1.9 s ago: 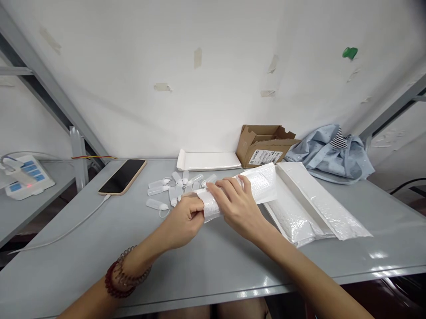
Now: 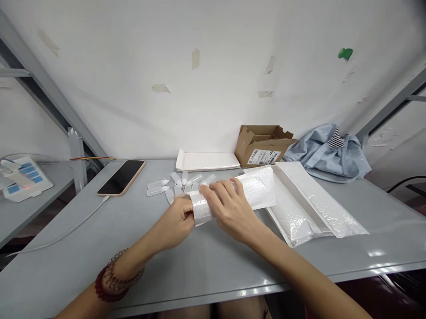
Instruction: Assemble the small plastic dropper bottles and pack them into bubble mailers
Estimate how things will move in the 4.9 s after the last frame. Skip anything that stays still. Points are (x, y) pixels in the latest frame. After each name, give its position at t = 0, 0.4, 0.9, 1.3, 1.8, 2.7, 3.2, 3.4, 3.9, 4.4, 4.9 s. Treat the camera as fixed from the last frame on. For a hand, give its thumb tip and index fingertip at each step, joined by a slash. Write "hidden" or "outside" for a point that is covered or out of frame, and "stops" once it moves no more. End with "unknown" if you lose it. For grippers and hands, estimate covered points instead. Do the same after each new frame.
white bubble mailer: (233, 195) (229, 192) (215, 189) (216, 197) (226, 195) (303, 192) (300, 196) (309, 201) (289, 201) stops
left hand: (197, 211)/(195, 225) (199, 195)/(196, 201) (187, 189)/(199, 203) (197, 203)/(211, 196) (197, 204)/(208, 197) (264, 197)/(258, 210) (274, 201)/(268, 219) (237, 192)/(231, 207) (173, 166)/(172, 181) (171, 163)/(169, 176) (178, 174)/(182, 170)
right hand: (221, 198)/(202, 187) (229, 190)/(208, 179) (219, 190)/(206, 181) (219, 194)/(206, 190) (224, 225)/(209, 214) (267, 144)/(270, 149) (272, 160)/(272, 160) (253, 156)/(253, 156) (213, 170)/(211, 164) unknown

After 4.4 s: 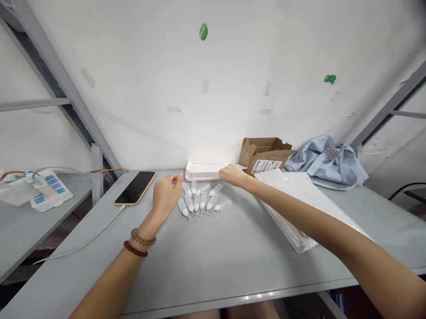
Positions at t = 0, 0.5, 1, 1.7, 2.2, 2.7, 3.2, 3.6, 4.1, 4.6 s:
white bubble mailer: (214, 171) (215, 172) (235, 192) (270, 180) (264, 182) (247, 196) (266, 184) (267, 185) (248, 197) (246, 197)
small plastic dropper bottle: (223, 205) (223, 205) (224, 205) (225, 205) (213, 192) hidden hidden hidden hidden hidden
left hand: (184, 174)/(182, 185) (191, 184)/(194, 180) (211, 203)/(214, 189) (222, 211)/(221, 210) (211, 199)/(210, 197) (215, 209)/(216, 219) (208, 199)/(209, 199) (213, 208)/(213, 206) (206, 203)/(208, 212) (204, 204)/(201, 215)

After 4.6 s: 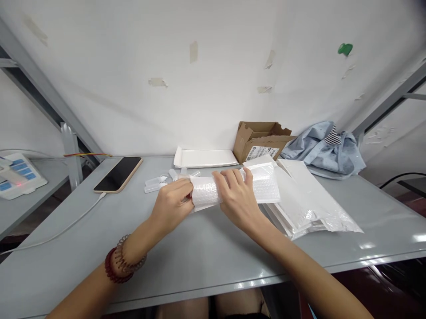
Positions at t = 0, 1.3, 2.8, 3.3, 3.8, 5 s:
white bubble mailer: (236, 186) (259, 170) (234, 187) (236, 185) (231, 187) (220, 185)
left hand: (190, 193)/(185, 205) (207, 197)/(212, 193) (190, 189)/(201, 189) (196, 191)/(203, 190) (201, 192)/(208, 188) (203, 201)/(215, 194)
right hand: (229, 186)/(215, 177) (260, 169)/(245, 151) (231, 187)/(215, 175) (231, 185)/(214, 175) (222, 186)/(208, 177) (208, 201)/(202, 188)

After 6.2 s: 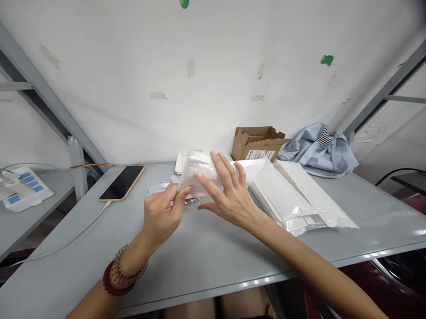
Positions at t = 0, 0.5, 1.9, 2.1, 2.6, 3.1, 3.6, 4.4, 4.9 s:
white bubble mailer: (220, 174) (246, 164) (297, 188) stops
white bubble mailer: (205, 163) (205, 163) (205, 163) (205, 163) (205, 164) (200, 157) (211, 189) (212, 191) (217, 225)
left hand: (187, 188)/(184, 208) (187, 178)/(199, 183) (179, 172)/(182, 173) (177, 171)/(179, 171) (178, 171)/(179, 172) (166, 164)/(170, 168) (182, 195)/(184, 186) (174, 182)/(175, 199) (166, 203)/(176, 199)
right hand: (201, 198)/(196, 173) (239, 176)/(234, 146) (207, 176)/(201, 159) (204, 172)/(201, 163) (204, 171)/(203, 166) (206, 164)/(204, 156) (212, 205)/(202, 171) (214, 202)/(203, 178) (215, 233)/(195, 217)

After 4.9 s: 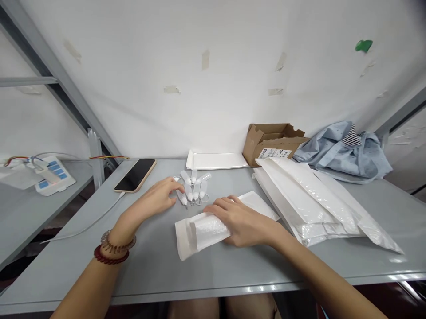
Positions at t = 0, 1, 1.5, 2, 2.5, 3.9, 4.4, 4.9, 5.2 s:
white bubble mailer: (226, 224) (233, 209) (230, 213) (232, 213) (232, 212) (228, 221) (228, 222) (230, 220) (230, 229)
small plastic dropper bottle: (181, 196) (193, 197) hidden hidden hidden hidden hidden hidden hidden
small plastic dropper bottle: hidden (168, 187) (167, 192) (167, 196) (194, 208) hidden hidden hidden hidden
small plastic dropper bottle: hidden (170, 181) (170, 181) (170, 181) (170, 181) (174, 206) hidden hidden hidden
left hand: (176, 197)/(186, 194) (197, 200)/(193, 210) (176, 185)/(178, 189) (172, 195)/(175, 183) (197, 211)/(205, 213) (174, 198)/(176, 193) (190, 232)/(187, 242) unknown
right hand: (224, 232)/(204, 214) (220, 215)/(211, 190) (220, 224)/(209, 198) (221, 223)/(211, 200) (221, 221)/(211, 199) (217, 232)/(206, 209) (216, 234)/(205, 210) (218, 232)/(204, 206) (210, 246)/(197, 211)

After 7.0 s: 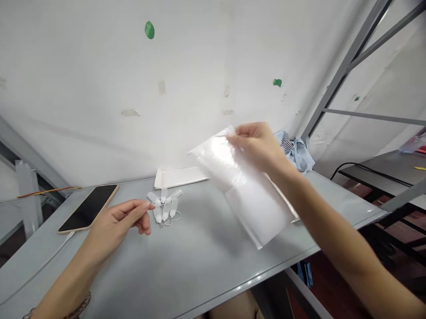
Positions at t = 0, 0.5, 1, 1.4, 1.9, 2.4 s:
white bubble mailer: (243, 186) (269, 189) (265, 191) stops
left hand: (150, 205)/(153, 213) (166, 210)/(165, 222) (158, 203)/(157, 214) (150, 200)/(151, 206) (155, 203)/(156, 209) (139, 189)/(147, 194)
right hand: (230, 139)/(230, 150) (243, 165)/(244, 163) (201, 177)/(198, 172) (182, 188)/(182, 182) unknown

